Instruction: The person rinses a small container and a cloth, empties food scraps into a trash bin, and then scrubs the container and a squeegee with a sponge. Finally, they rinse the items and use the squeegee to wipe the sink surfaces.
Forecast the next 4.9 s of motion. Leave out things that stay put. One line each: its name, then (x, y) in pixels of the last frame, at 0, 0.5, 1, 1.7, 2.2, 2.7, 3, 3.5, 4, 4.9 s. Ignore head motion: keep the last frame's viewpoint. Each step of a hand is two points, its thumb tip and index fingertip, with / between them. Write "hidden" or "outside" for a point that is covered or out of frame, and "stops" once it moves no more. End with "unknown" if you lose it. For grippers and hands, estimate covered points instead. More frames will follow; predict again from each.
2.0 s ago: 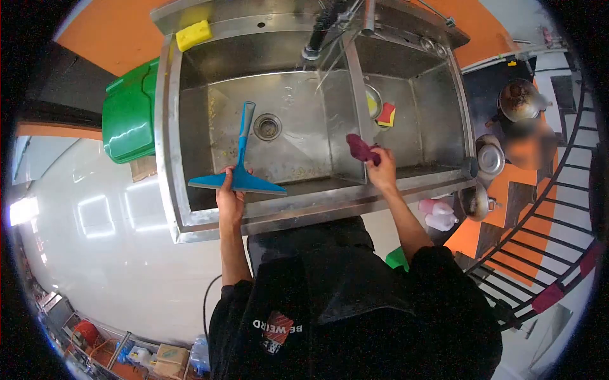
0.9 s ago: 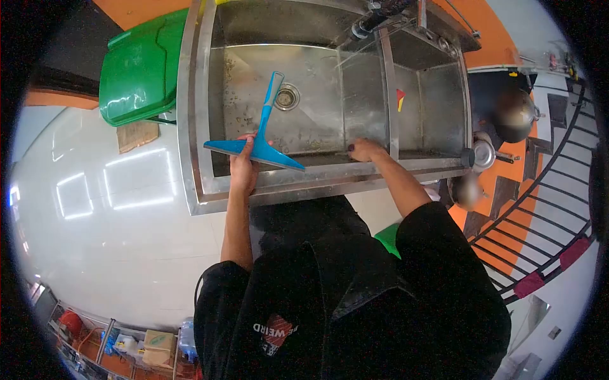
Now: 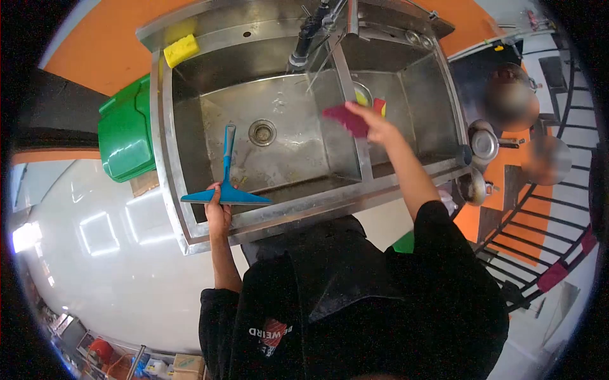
blue squeegee: (226, 180) (222, 180) (224, 181) (224, 182) (225, 183) (227, 181) (227, 183) (222, 187) (157, 233) (150, 248)
maroon cloth: (346, 120) (319, 58) (324, 57) (318, 57) (327, 72) (345, 114) (357, 157) (308, 209) (216, 225) (202, 207)
left hand: (216, 187)/(219, 184) (215, 185)/(217, 182) (216, 186)/(218, 182) (216, 187)/(218, 184) (217, 187)/(220, 184) (218, 187)/(220, 184) (218, 188)/(221, 184) (211, 193)/(213, 187) (150, 245)/(150, 234) (144, 261)/(144, 253)
right hand: (345, 107)/(339, 112) (307, 37)/(317, 39) (318, 32)/(326, 27) (324, 33)/(333, 29) (334, 46)/(333, 44) (358, 130)/(356, 112) (366, 177)/(370, 164) (310, 217)/(306, 204) (219, 233)/(215, 229) (201, 212)/(209, 208)

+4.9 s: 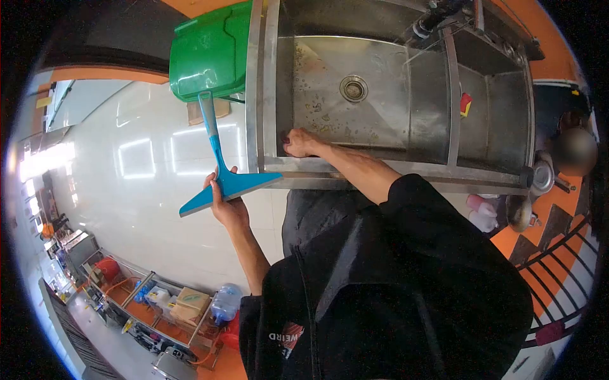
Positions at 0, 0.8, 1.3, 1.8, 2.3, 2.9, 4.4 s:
blue squeegee: (223, 169) (301, 141) (322, 162) (327, 157) (326, 153) (314, 155) (297, 145)
maroon cloth: (286, 142) (415, 43) (426, 53) (438, 42) (440, 49) (449, 98) (362, 150)
left hand: (211, 183)/(213, 174) (289, 153)/(290, 146) (311, 175)/(311, 166) (317, 171)/(315, 162) (315, 168)/(315, 159) (302, 169)/(304, 160) (284, 155)/(286, 147)
right hand: (285, 146)/(293, 145) (416, 30)/(416, 34) (437, 16)/(436, 16) (451, 14)/(450, 16) (463, 24)/(462, 27) (459, 101)/(455, 90) (360, 149)/(367, 154)

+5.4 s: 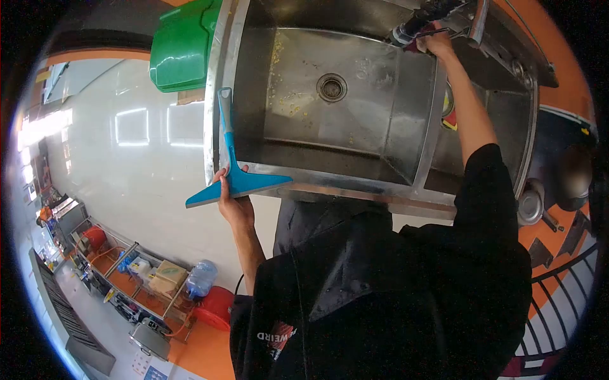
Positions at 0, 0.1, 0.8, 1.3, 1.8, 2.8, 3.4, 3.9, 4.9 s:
blue squeegee: (233, 165) (233, 167) (235, 161) (235, 170) (229, 174) (227, 176) (220, 172) stops
maroon cloth: (415, 44) (404, 51) (398, 98) (364, 156) (351, 154) (379, 148) (425, 24) (433, 30) (353, 168)
left hand: (219, 178)/(224, 168) (218, 179)/(223, 169) (221, 174)/(224, 163) (221, 182)/(231, 170) (217, 181)/(223, 171) (215, 184)/(220, 173) (211, 187)/(215, 176) (206, 188)/(210, 177) (205, 190)/(210, 179)
right hand: (421, 30)/(423, 27) (423, 27)/(427, 23) (403, 81)/(393, 88) (357, 161)/(355, 156) (343, 154)/(349, 154) (372, 139)/(370, 136) (430, 14)/(425, 11) (451, 23)/(443, 21) (354, 167)/(358, 165)

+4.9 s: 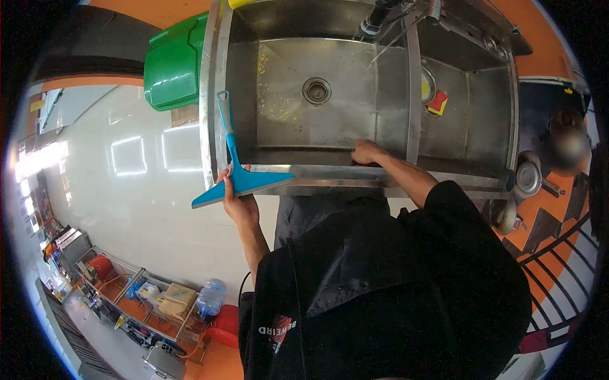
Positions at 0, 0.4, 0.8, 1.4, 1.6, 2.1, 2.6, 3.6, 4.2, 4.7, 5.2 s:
blue squeegee: (236, 166) (237, 164) (241, 167) (243, 172) (241, 177) (230, 198) (230, 204) (235, 180) (227, 190) (227, 203) (243, 190)
maroon cloth: (355, 157) (391, 86) (397, 24) (389, 62) (392, 99) hidden hidden (384, 69) hidden hidden (392, 30)
left hand: (223, 179)/(227, 170) (227, 179)/(235, 170) (232, 174)/(236, 166) (233, 178)/(236, 170) (231, 184)/(235, 175) (222, 208)/(225, 198) (223, 215)/(225, 206) (226, 191)/(228, 184) (218, 197)/(221, 188) (218, 212)/(220, 203) (233, 199)/(236, 190)
right hand: (356, 155)/(359, 154) (379, 68)/(382, 75) (400, 9)/(394, 11) (386, 62)/(380, 55) (391, 96)/(387, 89) (387, 108)/(387, 107) (388, 39)/(382, 40) (381, 63)/(380, 58) (389, 120)/(390, 117) (381, 106)/(380, 101) (407, 15)/(398, 14)

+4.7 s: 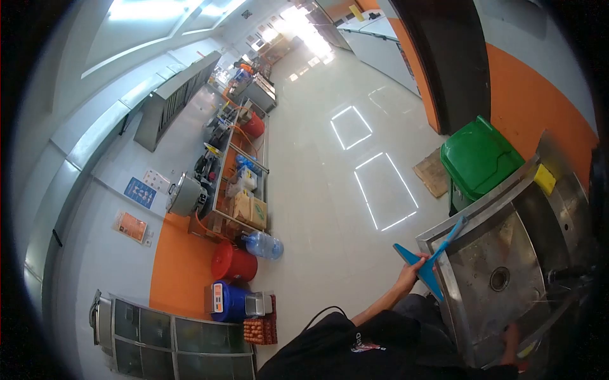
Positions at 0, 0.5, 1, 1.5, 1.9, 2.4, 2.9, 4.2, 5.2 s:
blue squeegee: (432, 261) (448, 270) (446, 266) (448, 265) (448, 266) (451, 264) (449, 264) (454, 261) (458, 262)
maroon cloth: hidden (562, 293) (563, 299) (567, 303) (546, 308) (529, 320) (511, 329) (572, 290) (506, 342)
left hand: (425, 257)/(428, 255) (442, 266)/(445, 264) (439, 262)/(442, 259) (441, 262)/(444, 259) (441, 262)/(445, 260) (445, 261)/(448, 260) (442, 260)/(445, 259) (448, 257)/(451, 256) (449, 259)/(453, 257)
right hand: (508, 329)/(511, 327) (575, 292)/(574, 286) unknown

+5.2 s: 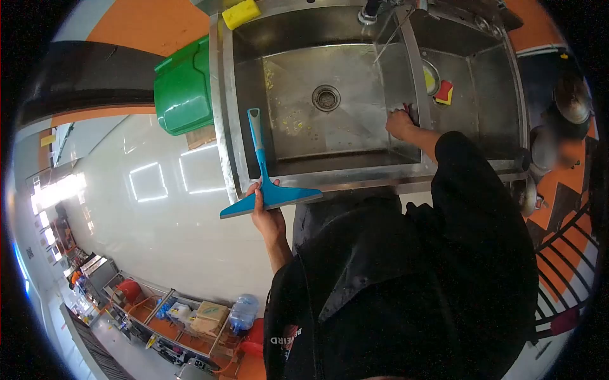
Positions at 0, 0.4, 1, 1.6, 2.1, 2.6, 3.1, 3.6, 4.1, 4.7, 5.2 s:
blue squeegee: (265, 180) (265, 181) (264, 172) (268, 162) (268, 154) (266, 173) (274, 201) (278, 195) (259, 205) (238, 203) (238, 193)
maroon cloth: (403, 111) (358, 159) (357, 155) (356, 150) (384, 18) (389, 20) (387, 46) (396, 103) hidden hidden (386, 28)
left hand: (256, 192)/(257, 184) (257, 194)/(259, 187) (255, 178)/(256, 171) (257, 170)/(259, 163) (256, 163)/(259, 157) (256, 186)/(257, 179) (267, 213)/(266, 204) (273, 206)/(271, 199) (255, 218)/(254, 209) (233, 217)/(233, 208) (232, 203)/(233, 195)
right hand: (397, 129)/(396, 125) (355, 159)/(355, 161) (331, 157)/(339, 158) (339, 139)/(346, 145) (393, 6)/(390, 6) (396, 10)/(390, 8) (382, 31)/(377, 34) (397, 108)/(395, 101) (387, 93)/(386, 88) (389, 10)/(384, 9) (392, 8)/(386, 6)

